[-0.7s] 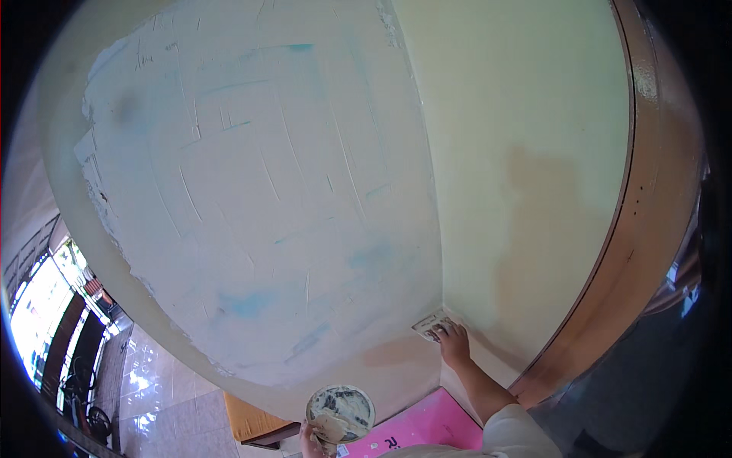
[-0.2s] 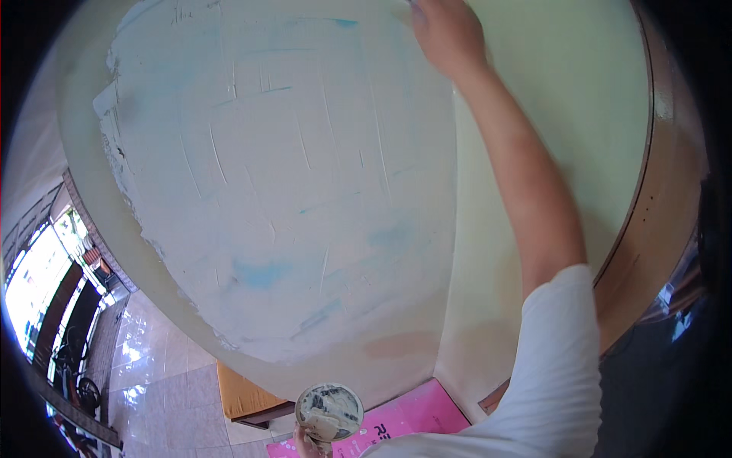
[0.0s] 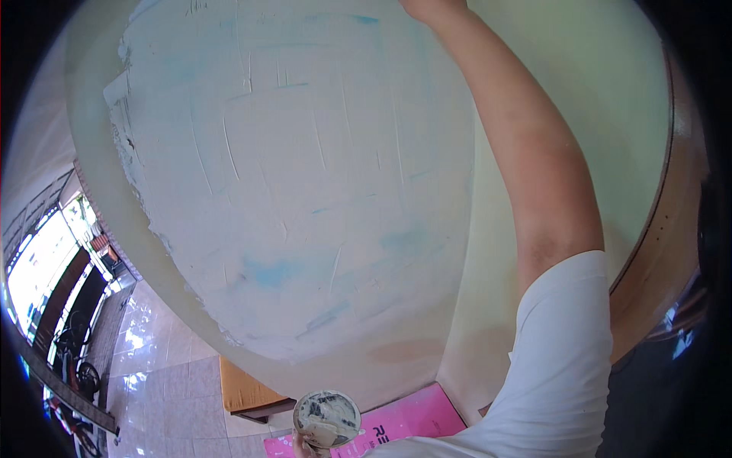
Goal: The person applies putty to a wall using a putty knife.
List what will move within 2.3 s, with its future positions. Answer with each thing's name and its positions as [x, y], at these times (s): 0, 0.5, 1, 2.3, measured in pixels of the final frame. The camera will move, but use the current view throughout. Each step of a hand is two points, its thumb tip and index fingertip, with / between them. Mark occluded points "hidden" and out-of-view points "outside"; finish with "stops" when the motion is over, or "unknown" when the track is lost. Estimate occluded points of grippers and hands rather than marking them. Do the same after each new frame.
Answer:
wide flat putty scraper: [431, 285] [423, 253] [444, 258] [393, 346]
round tub of putty with small knife: [327, 419] [328, 412] [337, 406] [313, 427]
left hand: [298, 430]/[301, 413] [298, 419]/[309, 408] [306, 413]/[308, 400] [279, 437]/[293, 427]
right hand: outside [427, 279]/[418, 262] [448, 285]/[442, 264] [401, 363]/[392, 349]

